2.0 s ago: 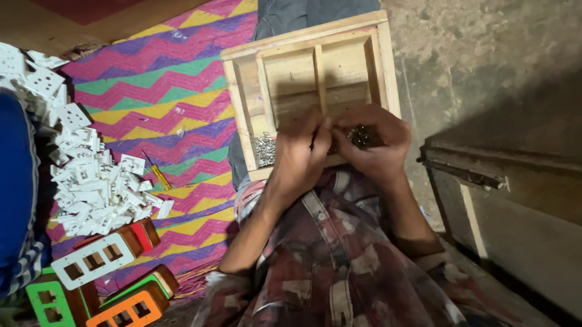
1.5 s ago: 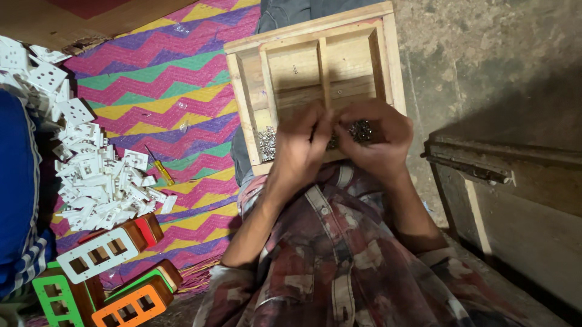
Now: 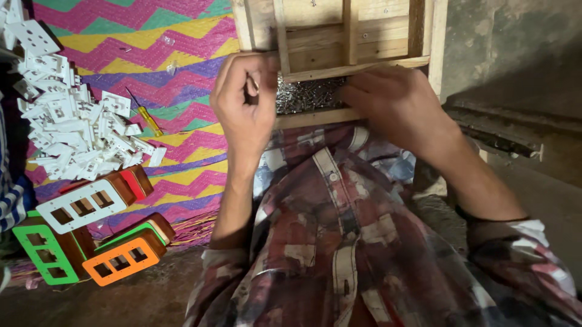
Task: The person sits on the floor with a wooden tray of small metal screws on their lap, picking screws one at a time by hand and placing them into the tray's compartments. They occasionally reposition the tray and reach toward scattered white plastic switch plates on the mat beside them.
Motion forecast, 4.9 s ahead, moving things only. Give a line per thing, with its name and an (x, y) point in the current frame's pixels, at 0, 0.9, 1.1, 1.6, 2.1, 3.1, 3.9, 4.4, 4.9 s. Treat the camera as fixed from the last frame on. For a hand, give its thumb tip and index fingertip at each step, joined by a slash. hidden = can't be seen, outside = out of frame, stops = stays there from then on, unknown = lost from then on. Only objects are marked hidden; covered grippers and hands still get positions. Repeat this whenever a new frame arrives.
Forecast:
small metal screw: hidden hidden (355, 37) (336, 18) (343, 7) (332, 20) (327, 26) (329, 27) (321, 34)
left hand: (271, 62)/(265, 69) (339, 71)/(347, 50) (336, 57)/(335, 50) (299, 51)/(301, 44) (319, 31)/(322, 22) (306, 38)/(321, 42) (308, 40)/(323, 48) (316, 39)/(330, 53) (306, 43)/(324, 48)
right hand: (358, 108)/(348, 95) (365, 43)/(364, 34) (370, 30)/(369, 13) outside outside (347, 14)/outside (339, 26)/(353, 8) (337, 34)/(344, 20) (328, 39)/(337, 23)

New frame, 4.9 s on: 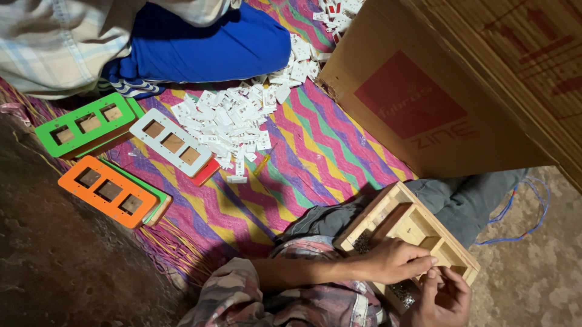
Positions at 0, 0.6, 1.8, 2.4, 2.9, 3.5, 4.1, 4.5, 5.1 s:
small metal screw: (435, 266) (429, 262) (457, 300) hidden hidden hidden hidden hidden hidden
small metal screw: hidden hidden hidden hidden hidden (423, 306) (410, 304) (428, 297) (430, 297)
left hand: (432, 263)/(426, 271) (430, 257)/(422, 268) (424, 267)/(421, 258) (392, 250)/(392, 249) (387, 245)/(386, 244) (424, 282)/(426, 275) (426, 289)/(429, 282) (424, 296)/(433, 290) (430, 295)/(439, 294)
right hand: (433, 271)/(444, 270) (427, 266)/(429, 261) (458, 305)/(471, 302) (413, 312)/(416, 302) (402, 320)/(402, 306) (420, 310)/(428, 307) (415, 309)/(420, 310) (425, 303)/(430, 296) (426, 300)/(428, 300)

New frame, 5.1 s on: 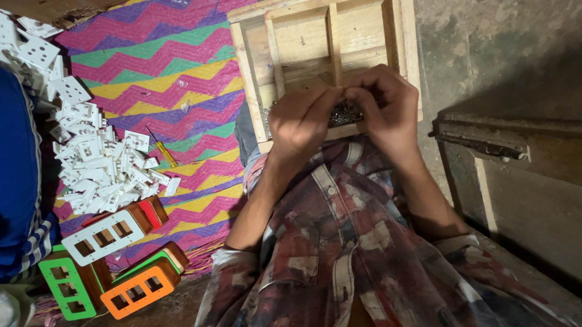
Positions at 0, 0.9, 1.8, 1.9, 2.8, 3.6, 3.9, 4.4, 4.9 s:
small metal screw: (344, 92) (335, 88) (333, 89) (333, 90) (326, 100) hidden hidden hidden hidden
left hand: (334, 99)/(336, 90) (318, 93)/(324, 88) (319, 93)/(323, 87) (319, 92)/(324, 87) (319, 93)/(317, 97) (295, 72)/(288, 63) (281, 72)/(282, 73) (302, 78)/(297, 76) (348, 109)/(346, 96)
right hand: (352, 88)/(352, 88) (344, 89)/(342, 76) (340, 90)/(338, 80) (342, 93)/(340, 80) (335, 101)/(335, 95) (364, 111)/(360, 104) (359, 123)/(357, 118) (354, 102)/(350, 97) (354, 99)/(362, 94)

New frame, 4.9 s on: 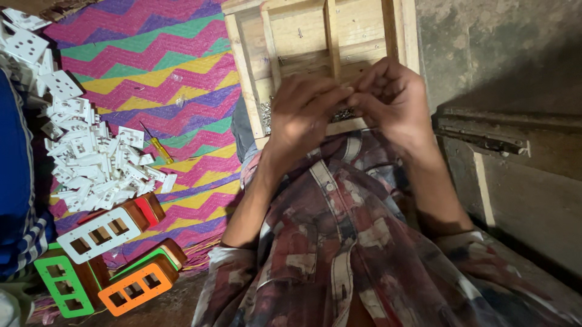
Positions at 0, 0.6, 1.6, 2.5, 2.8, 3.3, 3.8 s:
small metal screw: (352, 91) (339, 88) (334, 90) stops
left hand: (346, 105)/(345, 91) (324, 98)/(328, 92) (323, 92)/(324, 89) stops
right hand: (353, 94)/(361, 89) (343, 94)/(340, 90) (346, 90)/(344, 82) (348, 91)/(343, 87) (341, 88)/(341, 79) (348, 86)/(345, 76) (343, 89)/(344, 75)

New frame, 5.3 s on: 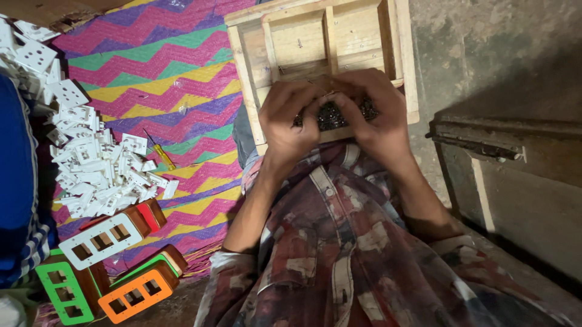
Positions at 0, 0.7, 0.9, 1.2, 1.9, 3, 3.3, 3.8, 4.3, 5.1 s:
small metal screw: (331, 94) (324, 102) (321, 104) (326, 99) (362, 70) hidden hidden hidden hidden hidden
left hand: (315, 98)/(317, 89) (320, 94)/(316, 98) (319, 93)/(317, 98) (323, 103)/(319, 100) (324, 86)/(316, 83) (320, 85)/(310, 80) stops
right hand: (339, 99)/(340, 81) (329, 106)/(331, 96) (328, 109)/(332, 100) (330, 106)/(336, 97) (365, 77)/(371, 67) (344, 116)/(342, 117) (349, 121)/(344, 118) (354, 121)/(345, 118) (344, 118)/(339, 116) (346, 119)/(342, 115)

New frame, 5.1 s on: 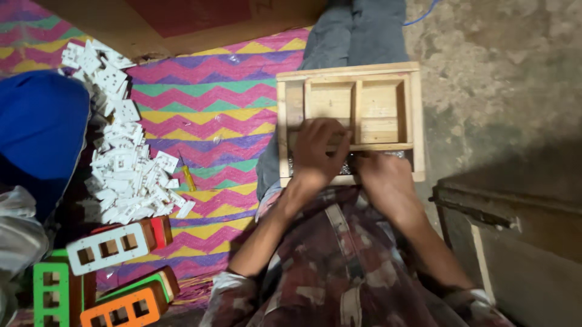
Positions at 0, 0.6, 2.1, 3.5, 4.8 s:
small metal screw: hidden hidden (365, 140) (360, 148) (348, 148)
left hand: (348, 134)/(342, 130) (350, 134)/(343, 132) (360, 150)/(356, 142) (350, 148)/(353, 145) (342, 150)/(341, 146)
right hand: (365, 169)/(361, 165) (365, 175)/(361, 166) (371, 147)/(370, 137) (363, 151)/(367, 142) (352, 155)/(359, 149)

